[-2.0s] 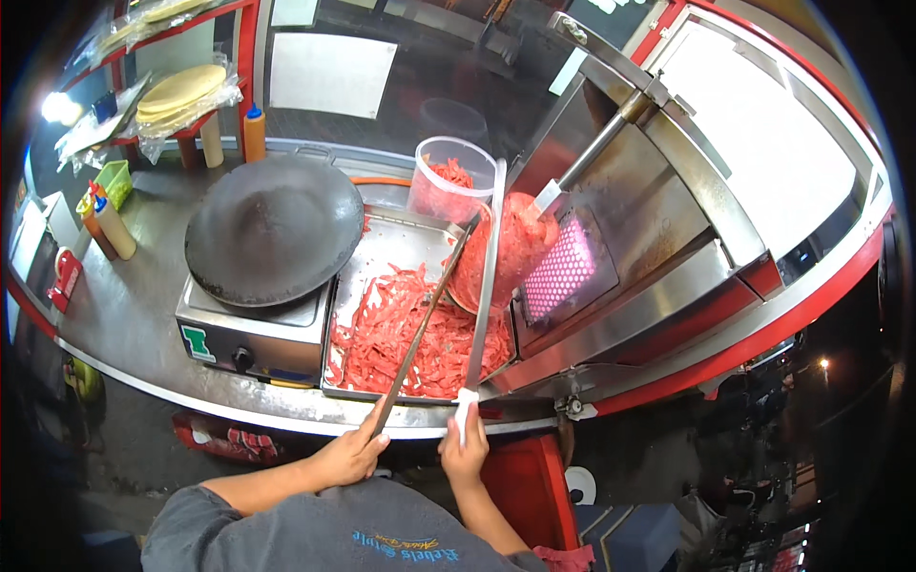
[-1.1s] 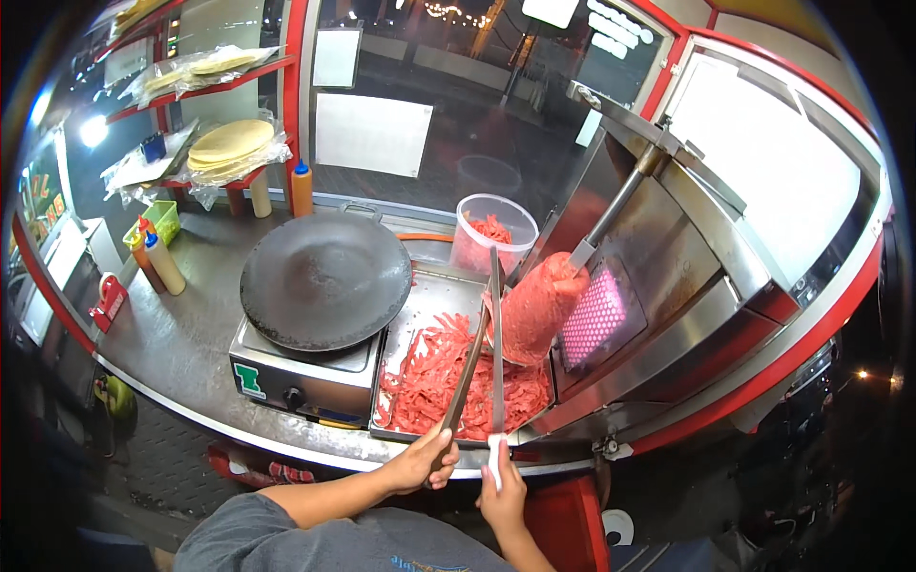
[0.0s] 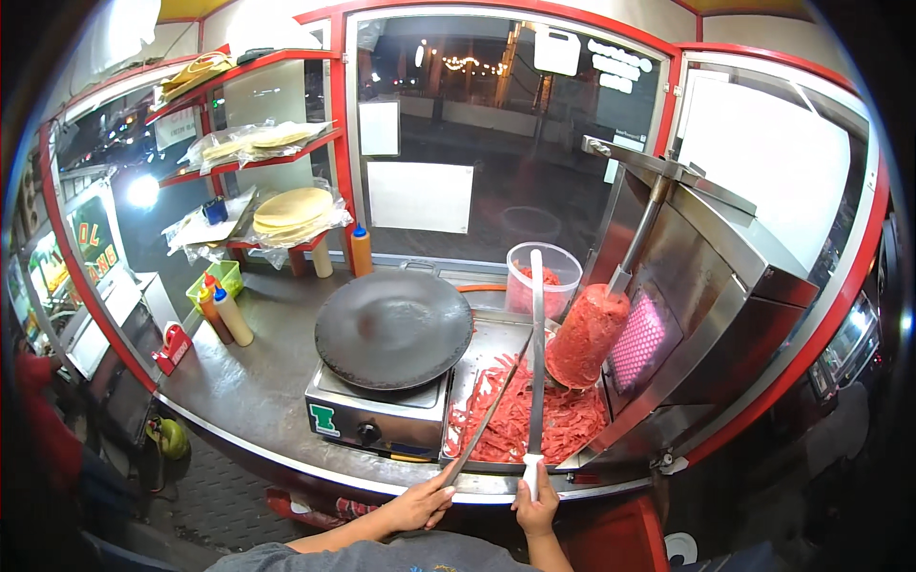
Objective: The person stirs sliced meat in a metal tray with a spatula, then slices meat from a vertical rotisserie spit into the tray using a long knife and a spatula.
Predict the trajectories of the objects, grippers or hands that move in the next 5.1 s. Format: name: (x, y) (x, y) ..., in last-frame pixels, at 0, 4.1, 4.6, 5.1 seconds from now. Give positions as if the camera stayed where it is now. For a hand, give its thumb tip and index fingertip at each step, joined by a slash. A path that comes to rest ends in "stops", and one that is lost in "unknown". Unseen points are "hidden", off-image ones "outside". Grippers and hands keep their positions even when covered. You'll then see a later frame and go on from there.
long metal spatula: (487, 418) (475, 438) stops

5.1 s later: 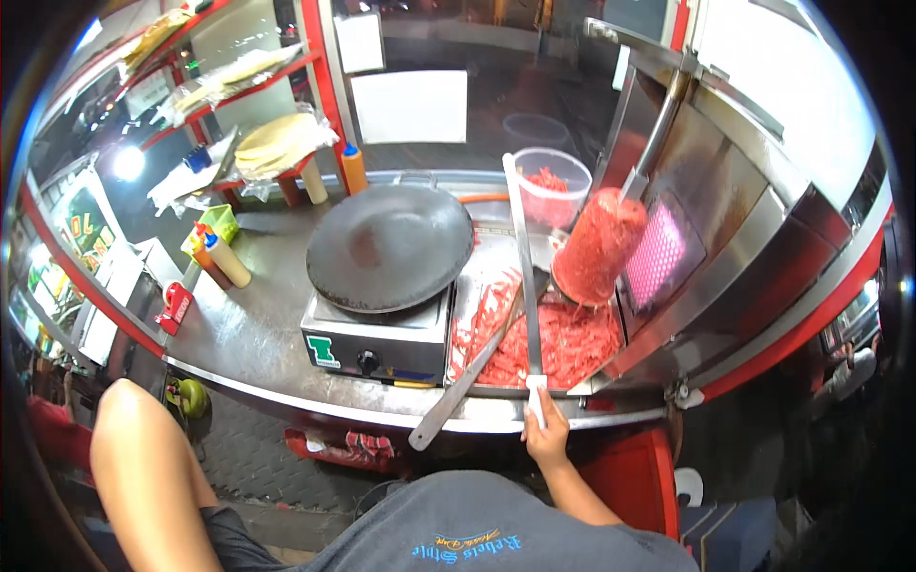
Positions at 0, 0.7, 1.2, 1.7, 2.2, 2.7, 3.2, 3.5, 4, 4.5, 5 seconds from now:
long knife with white handle: (528, 289) (522, 290) (528, 288) (522, 290) (522, 283) (590, 295) (589, 317) (586, 310) (574, 343) (597, 327) (586, 309)
long metal spatula: (481, 359) (484, 346) (483, 341) (478, 344) (492, 336) (509, 327) (529, 325) (533, 322) (538, 318) (529, 334) (533, 334)
right hand: (528, 410)/(537, 385) (525, 413)/(538, 384) (525, 412)/(538, 383) (522, 412)/(533, 387) (522, 412)/(536, 385) (570, 411)/(586, 389) (567, 423)/(584, 401) (565, 426)/(581, 402) (561, 449)/(576, 425) (570, 439)/(588, 419) (568, 420)/(585, 395)

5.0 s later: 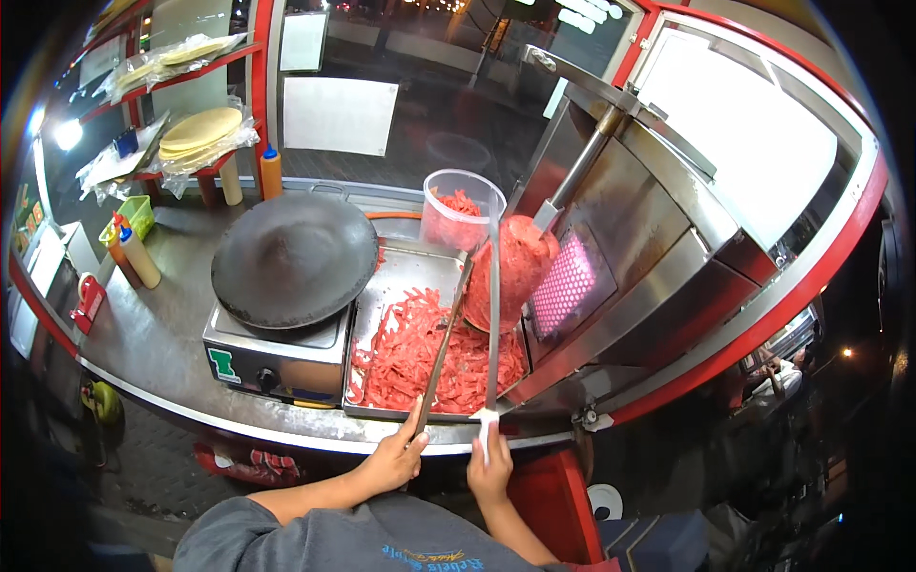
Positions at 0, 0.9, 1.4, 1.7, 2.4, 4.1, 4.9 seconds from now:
long knife with white handle: (494, 336) (474, 322) (496, 290) (500, 318) (483, 357) (482, 352) (499, 301)
left hand: (429, 438)/(418, 397) (439, 397)/(440, 374) (401, 445)/(399, 409) (408, 450)/(404, 412) (428, 428)/(417, 391) (431, 424)/(418, 385) (399, 455)/(392, 414)
right hand: (476, 444)/(492, 420) (471, 438)/(485, 409) (475, 420)/(493, 396) (480, 439)/(495, 418) (471, 463)/(484, 442) (472, 462)/(486, 440) (476, 425)/(494, 401)

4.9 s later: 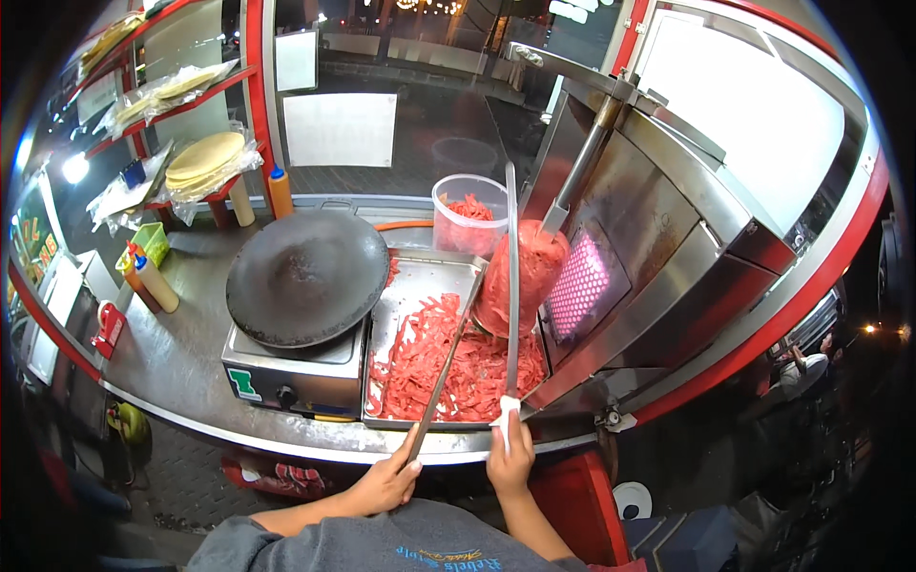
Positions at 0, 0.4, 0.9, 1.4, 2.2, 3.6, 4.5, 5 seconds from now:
long knife with white handle: (514, 306) (507, 312) (502, 358) (499, 383) (517, 337) (480, 375) (512, 366) (492, 368)
left hand: (420, 465)/(413, 424) (435, 456)/(425, 415) (452, 436)/(439, 397) (454, 406)/(453, 380) (419, 465)/(417, 427) (422, 415)/(441, 416) (442, 441)/(435, 404) (443, 396)/(461, 391)
right hand: (497, 431)/(513, 407) (498, 432)/(512, 408) (494, 468)/(508, 445) (495, 495)/(508, 470) (499, 456)/(513, 436) (478, 487)/(491, 457) (497, 483)/(510, 462) (489, 477)/(503, 449)

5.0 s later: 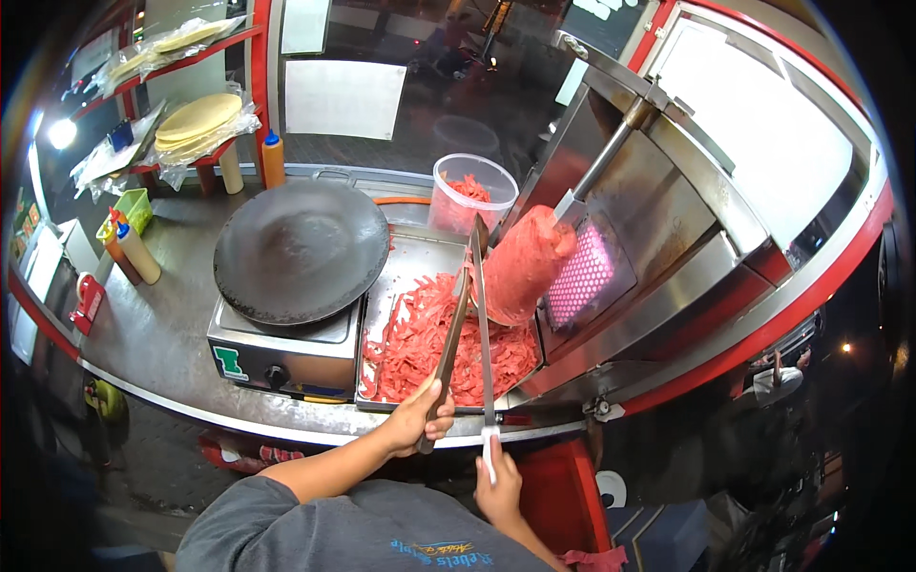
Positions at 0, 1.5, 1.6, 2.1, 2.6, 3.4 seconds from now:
long knife with white handle: (485, 352) (500, 321) (499, 359) (491, 367) (470, 347) (500, 355)
long metal spatula: (454, 339) (449, 342) (452, 339) (454, 337) (434, 347) (443, 342)
left hand: (437, 380)/(455, 374) (435, 424)/(425, 384) (440, 418)/(428, 378) (448, 388)/(445, 359) (410, 413)/(420, 394) (419, 436)/(413, 396)
right hand: (480, 462)/(494, 434) (488, 437)/(501, 415) (485, 469)/(499, 448) (486, 480)/(500, 456) (471, 458)/(486, 430) (481, 465)/(500, 445)

